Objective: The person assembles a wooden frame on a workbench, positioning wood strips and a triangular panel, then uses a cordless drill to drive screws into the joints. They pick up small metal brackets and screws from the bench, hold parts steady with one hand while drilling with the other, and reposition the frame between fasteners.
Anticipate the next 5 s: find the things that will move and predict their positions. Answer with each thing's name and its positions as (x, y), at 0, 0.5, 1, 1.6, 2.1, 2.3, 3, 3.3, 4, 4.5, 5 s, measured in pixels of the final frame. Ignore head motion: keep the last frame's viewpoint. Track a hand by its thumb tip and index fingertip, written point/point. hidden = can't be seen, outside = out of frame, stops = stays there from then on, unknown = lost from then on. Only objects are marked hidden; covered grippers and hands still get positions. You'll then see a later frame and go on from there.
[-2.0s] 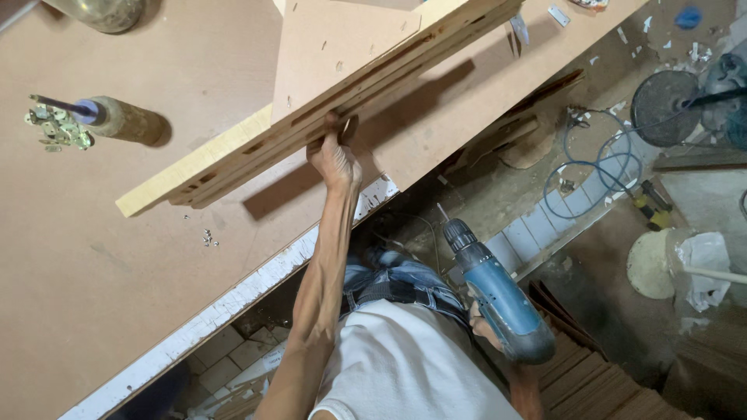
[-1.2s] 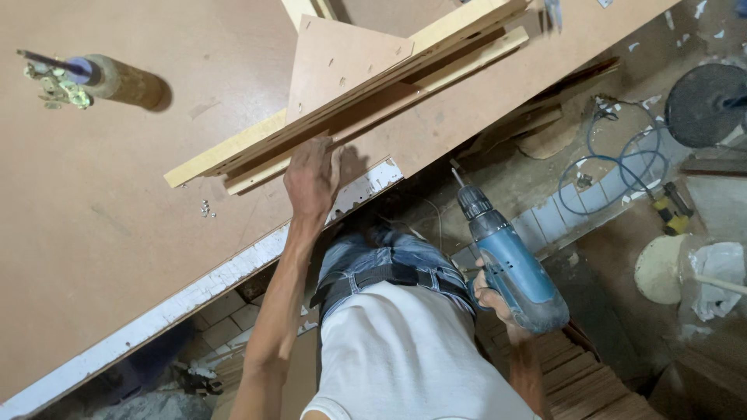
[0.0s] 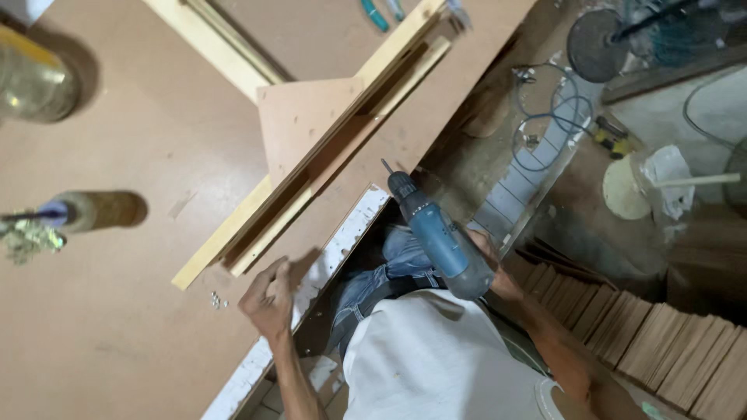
blue power drill: (441, 239) (524, 219) (583, 184) (562, 138) (507, 49) (486, 24) (510, 12) stops
small metal bracket: outside outside hidden hidden hidden hidden hidden (410, 138) stops
left hand: (285, 261)/(283, 254) (469, 36)/(482, 23) (462, 49)/(460, 46) (400, 159)/(398, 132) (406, 156)/(399, 134) (401, 159)/(396, 136) (401, 164)/(392, 142) (407, 158)/(399, 148) (410, 167)/(405, 157) (412, 155)/(408, 155) (408, 148)/(403, 145)
right hand: (445, 251)/(445, 242) (496, 255)/(499, 250) (550, 219)/(554, 215) (534, 182)/(532, 167) (520, 55)/(518, 44) (501, 22)/(492, 7) (423, 147)/(408, 134) (411, 142)/(405, 136) stops

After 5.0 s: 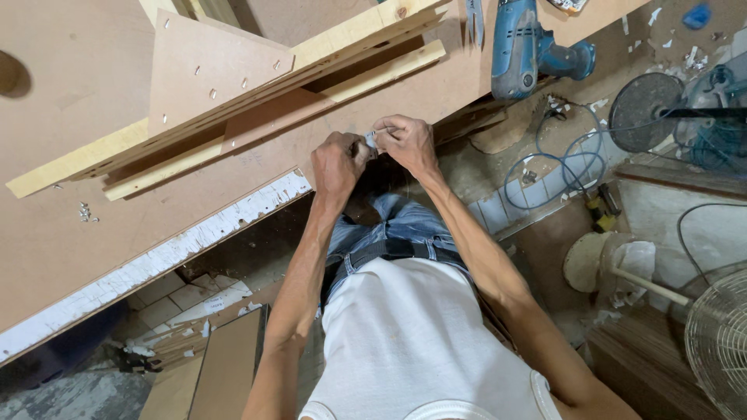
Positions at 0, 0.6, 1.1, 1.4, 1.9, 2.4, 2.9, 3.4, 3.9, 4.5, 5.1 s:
small metal bracket: (371, 140) (378, 157) (402, 180) (406, 182) (412, 189) (400, 192) (406, 184) (397, 182) hidden hidden (422, 178)
left hand: (364, 144)/(361, 138) (371, 159)/(377, 147) (397, 191)/(403, 166) (402, 193)/(408, 169) (406, 196)/(412, 180) (407, 197)/(407, 176) (389, 163)/(413, 162) (371, 157)/(417, 162) (379, 188)/(405, 148) (414, 206)/(398, 140) (443, 194)/(418, 137)
right hand: (378, 136)/(375, 127) (370, 178)/(375, 145) (392, 202)/(403, 169) (397, 203)/(411, 173) (401, 206)/(419, 182) (406, 197)/(414, 181) (402, 189)/(403, 169) (398, 188)/(398, 168) (405, 184)/(402, 176) (400, 186)/(404, 173) (416, 184)/(421, 171)

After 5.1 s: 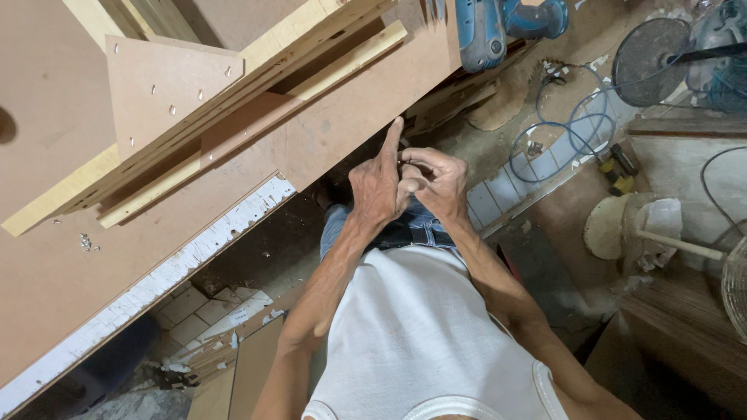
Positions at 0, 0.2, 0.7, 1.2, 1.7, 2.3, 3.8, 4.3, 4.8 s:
blue power drill: (489, 28) (489, 28) (489, 28) (489, 28) (489, 28) (489, 28) (489, 28) (462, 39) (527, 218)
small metal bracket: (402, 163) (408, 164) (407, 133) (394, 68) (394, 59) (402, 51) stops
small metal bracket counterpart: hidden hidden (418, 126) hidden hidden outside hidden hidden hidden
left hand: (424, 176)/(392, 123) (428, 174)/(403, 121) (396, 136)/(397, 125) (377, 73)/(381, 64) (374, 58)/(373, 34) (386, 61)/(376, 34) (324, 151)/(316, 141) (127, 243)/(114, 240) (117, 244)/(114, 240)
right hand: (398, 170)/(403, 156) (409, 167)/(409, 155) (424, 128)/(420, 121) (422, 122)/(422, 110) (458, 143)/(454, 134) outside outside (522, 62)/(517, 32) (519, 170)/(536, 146)

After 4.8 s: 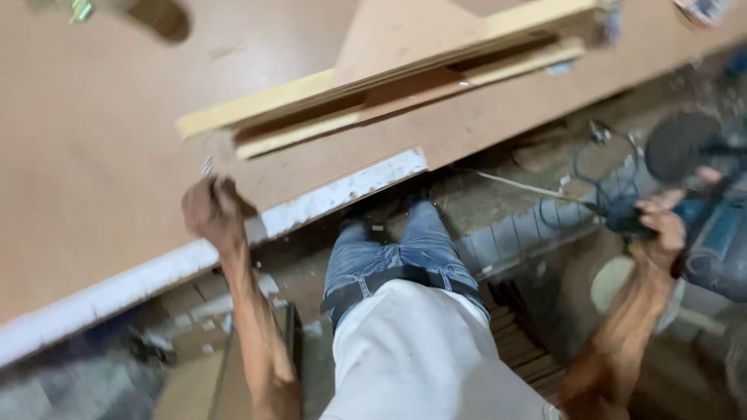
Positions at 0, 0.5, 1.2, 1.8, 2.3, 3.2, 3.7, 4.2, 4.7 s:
blue power drill: (712, 239) (552, 307) (571, 305) (629, 275) (579, 257) (490, 213) (519, 191) (517, 186) (528, 198)
small metal bracket: (558, 68) (558, 68) (558, 68) (550, 74) (526, 78) (517, 78) (523, 80) stops
small silver screw: hidden (506, 174) (531, 185) (578, 157) (546, 150) (486, 99) (517, 82) (510, 81) (511, 95)
left hand: (225, 180)/(225, 176) (499, 167)/(504, 170) (528, 175)/(532, 180) (531, 81)/(551, 53) (511, 78)/(545, 47) (495, 71)/(523, 45) (493, 76)/(529, 50) (498, 79)/(530, 53) (502, 82)/(527, 53)
right hand: (633, 205)/(655, 187) (489, 323)/(502, 293) (504, 316)/(517, 289) (553, 285)/(562, 256) (527, 271)/(539, 243) (476, 225)/(463, 199) (519, 206)/(502, 179) (500, 203)/(496, 175) (506, 215)/(495, 188)

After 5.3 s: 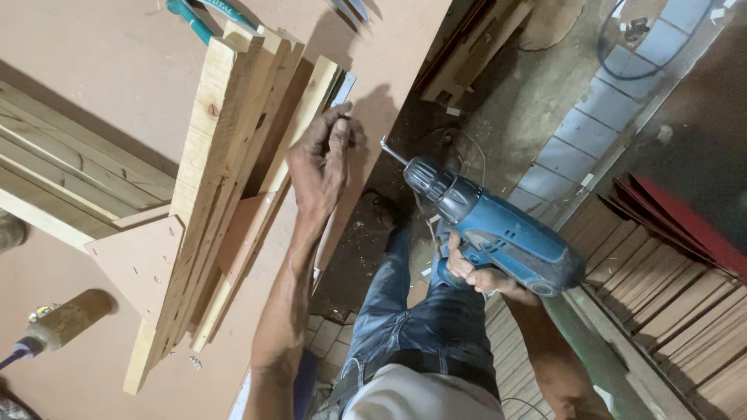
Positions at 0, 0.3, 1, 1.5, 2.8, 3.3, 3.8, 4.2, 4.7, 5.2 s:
blue power drill: (500, 231) (503, 246) (499, 247) (499, 253) (507, 265) (497, 239) (465, 183) (453, 173) stops
small silver screw: (383, 142) (382, 161) (386, 156) (393, 161) (393, 165) (384, 146) (355, 98) (344, 92) (343, 84) (342, 86)
left hand: (343, 126)/(351, 109) (369, 154)/(388, 158) (369, 153)/(384, 159) (379, 155)/(391, 156) (384, 162)/(401, 165) (348, 140)/(349, 119) (330, 99)/(317, 61) (331, 103)/(322, 65) (336, 105)/(321, 66) (337, 108)/(322, 70)
right hand: (478, 267)/(445, 243) (466, 292)/(455, 250) (491, 268)/(463, 248) (521, 251)/(464, 259) (514, 246)/(463, 266) (467, 284)/(458, 248) (436, 230)/(424, 197) (461, 176)/(415, 189) (459, 163)/(417, 176) (461, 167)/(425, 176)

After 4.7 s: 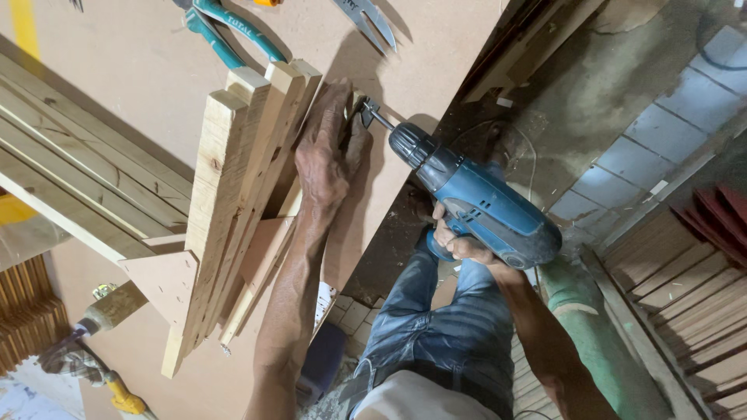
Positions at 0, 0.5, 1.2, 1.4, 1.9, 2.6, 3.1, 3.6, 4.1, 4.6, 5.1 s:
blue power drill: (481, 201) (481, 203) (489, 210) (487, 209) (514, 223) (456, 282) (451, 357) (481, 395) (466, 409) (509, 347) (532, 307)
small metal bracket: (368, 112) (369, 113) (371, 114) (371, 112) (387, 99) (369, 108) stops
small silver screw: (368, 105) (368, 106) (377, 111) (376, 110) (395, 90) hidden hidden hidden hidden hidden hidden
small silver screw: hidden hidden hidden hidden hidden (244, 334) (266, 330) (304, 322) (312, 323) (383, 231) (393, 196)
left hand: (361, 124)/(345, 86) (362, 126)/(346, 89) (370, 129)/(354, 89) (371, 133)/(354, 92) (390, 111)/(373, 67) (249, 338)/(239, 339) (255, 342)/(256, 335) (293, 322)/(307, 315) (300, 323)/(318, 315) (311, 232)/(332, 201) (382, 196)/(404, 187)
right hand: (492, 196)/(442, 209) (495, 199)/(451, 208) (471, 198)/(455, 200) (488, 191)/(465, 195) (519, 226)/(486, 225) (453, 318)/(439, 299) (437, 381)/(429, 360) (460, 417)/(455, 392) outside/(438, 419) (511, 351)/(471, 335) (550, 309)/(492, 304)

